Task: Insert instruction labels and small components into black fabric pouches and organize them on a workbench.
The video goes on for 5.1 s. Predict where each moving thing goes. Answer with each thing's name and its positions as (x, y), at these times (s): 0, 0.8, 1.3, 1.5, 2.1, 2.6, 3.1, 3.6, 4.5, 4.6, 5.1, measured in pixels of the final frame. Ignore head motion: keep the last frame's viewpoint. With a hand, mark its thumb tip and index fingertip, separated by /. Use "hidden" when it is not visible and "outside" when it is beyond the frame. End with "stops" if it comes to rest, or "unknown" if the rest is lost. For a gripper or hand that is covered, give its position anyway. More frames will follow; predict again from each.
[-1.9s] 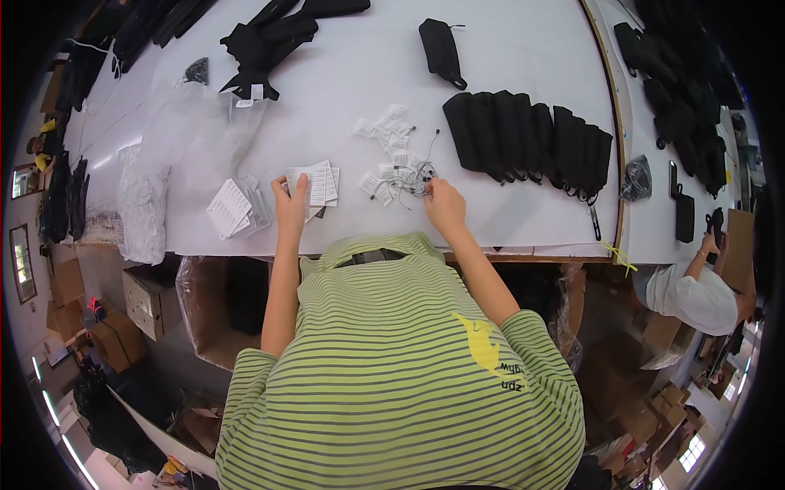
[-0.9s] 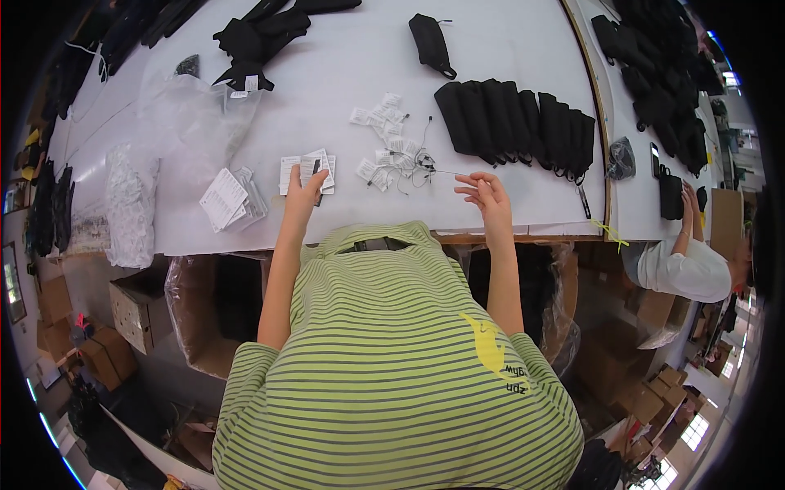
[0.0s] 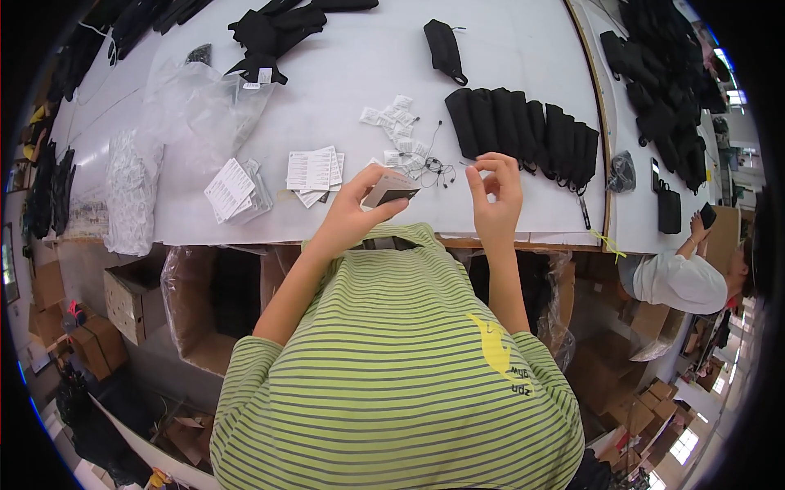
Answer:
black zippered pouch: (443, 49) (443, 49) (443, 49) (443, 49) (443, 49) (430, 63) (385, 138) (361, 162) (345, 214) (350, 220) (368, 244)
black and white hang tag: (390, 187) (394, 191) (383, 197) (389, 221) (429, 160) (450, 141) (388, 184) (399, 162) (395, 199) (392, 206) (393, 210)
thin black tag string: (471, 165) (424, 176) (412, 178) (407, 190) (459, 146) (461, 145) (430, 160) (383, 184) (382, 209) (381, 213) (380, 227)
left hand: (404, 206)/(402, 184) (398, 197)/(400, 178) (388, 196)/(398, 183) (393, 195)/(398, 191) (446, 96)/(449, 88) (423, 96)/(425, 88) (373, 170)/(372, 162) (369, 180)/(369, 179) (382, 220)/(382, 222) (380, 223)/(380, 221) (379, 230)/(368, 226)
right hand: (470, 169)/(474, 170) (422, 183)/(429, 186) (418, 182)/(423, 182) (412, 192)/(415, 192) (462, 149)/(455, 154) (459, 143)/(455, 148) (386, 169)/(390, 164) (412, 175)/(413, 177) (390, 209)/(392, 214) (388, 211)/(389, 216) (384, 220)/(389, 226)

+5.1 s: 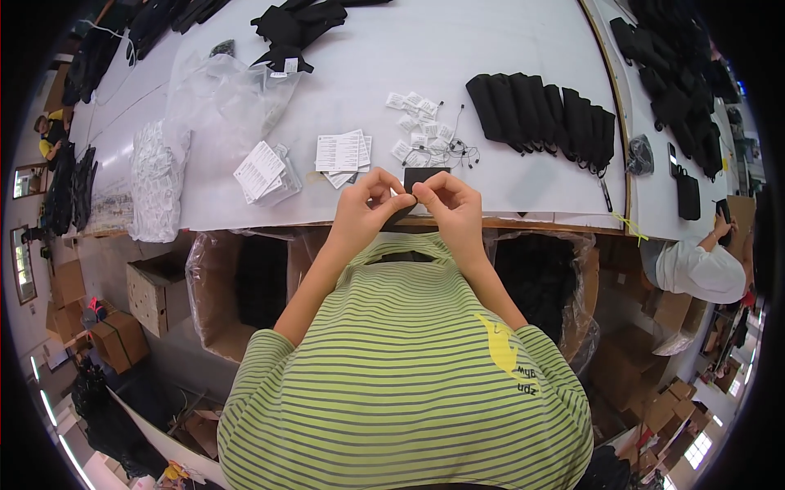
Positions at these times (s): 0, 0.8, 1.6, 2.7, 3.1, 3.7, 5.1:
black zippered pouch: (400, 211) (443, 227) (431, 214) (421, 190) (411, 251) (364, 221) (412, 210)
black and white hang tag: (423, 179) (429, 175) (394, 125) (460, 114) (483, 162) (499, 203) hidden
thin black tag string: (411, 196) (450, 174) (451, 121) hidden hidden (460, 205) hidden
left hand: (409, 199)/(399, 196) (423, 228)/(433, 215) (438, 215)/(437, 186) (412, 200)/(405, 191) (381, 266)/(380, 257) (350, 222)/(346, 214) (401, 204)/(398, 198)
right hand: (415, 188)/(419, 195) (457, 149)/(456, 173) (473, 85)/(459, 113) (527, 92)/(504, 99) (434, 249)/(401, 214) (500, 219)/(504, 207) (426, 220)/(437, 209)

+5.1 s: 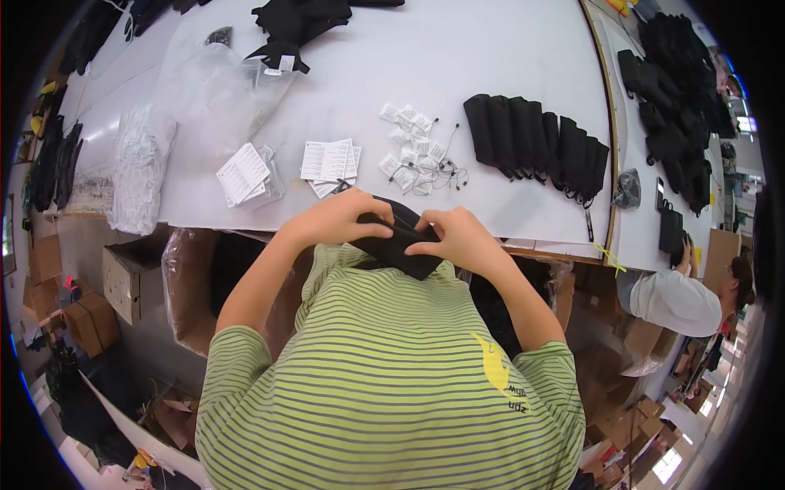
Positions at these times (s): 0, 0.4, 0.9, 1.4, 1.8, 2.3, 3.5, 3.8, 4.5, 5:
black zippered pouch: (397, 238) (420, 217) (433, 188) (398, 170) (326, 159) (400, 200) (413, 185) (443, 178) (621, 182) (610, 163)
left hand: (386, 227)/(383, 220) (383, 126)/(391, 112) (384, 127)/(388, 119) (373, 155)/(365, 123) (337, 160)/(355, 154) (408, 208)/(407, 176) (400, 176)/(405, 161) (433, 172)/(421, 150) (470, 141)/(443, 126) (481, 138)/(460, 118)
right hand: (410, 247)/(422, 235) (438, 244)/(447, 233) (451, 215)/(457, 208) (427, 203)/(427, 186) (383, 190)/(379, 162) (458, 141)/(448, 119) (393, 235)/(432, 180) (433, 220)/(458, 167) (608, 190)/(615, 192) (582, 152)/(587, 146)

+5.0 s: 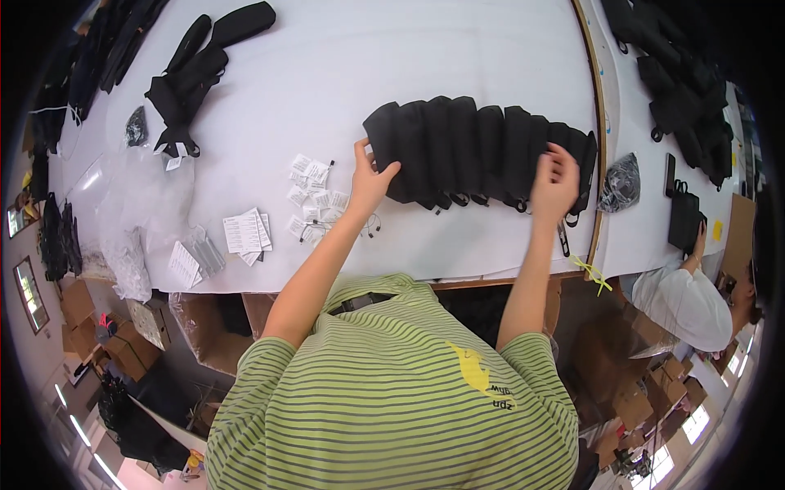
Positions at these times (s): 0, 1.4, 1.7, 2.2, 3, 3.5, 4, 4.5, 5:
black fabric pouch: (384, 147) (326, 102) (323, 102) (326, 100) (318, 95) (322, 98) (315, 97) (325, 92) (321, 95)
black fabric pouch: (411, 148) (356, 84) (352, 96) (353, 97) (347, 95) (348, 96) (338, 96) (349, 90) (343, 91)
black fabric pouch: (464, 145) (464, 145) (464, 145) (436, 137) (371, 102) (369, 100) (358, 96) stops
black fabric pouch: (491, 149) (491, 149) (491, 149) (465, 133) (422, 99) (391, 105) (378, 94) (383, 86) (380, 99)
black fabric pouch: (516, 152) (516, 152) (516, 152) (516, 152) (516, 152) (516, 152) (516, 152) (516, 152) (485, 138)
black fabric pouch: (537, 149) (537, 149) (537, 149) (537, 149) (537, 149) (537, 149) (537, 149) (537, 149) (512, 139)
left hand: (396, 163)/(371, 141) (323, 97)/(321, 91) (333, 95)/(324, 94) (361, 105)/(329, 89) (375, 112)/(322, 72) (374, 111)/(326, 72) (363, 112)/(313, 77) (382, 104)/(332, 69) (379, 103)/(328, 70)
right hand: (540, 159)/(548, 147) (339, 124)/(361, 88) (345, 145)/(357, 108) (430, 179)/(449, 147) (430, 120)/(432, 97) (388, 111)/(394, 100) (367, 122)/(389, 97) (364, 129)/(395, 96) (482, 174)/(503, 153)

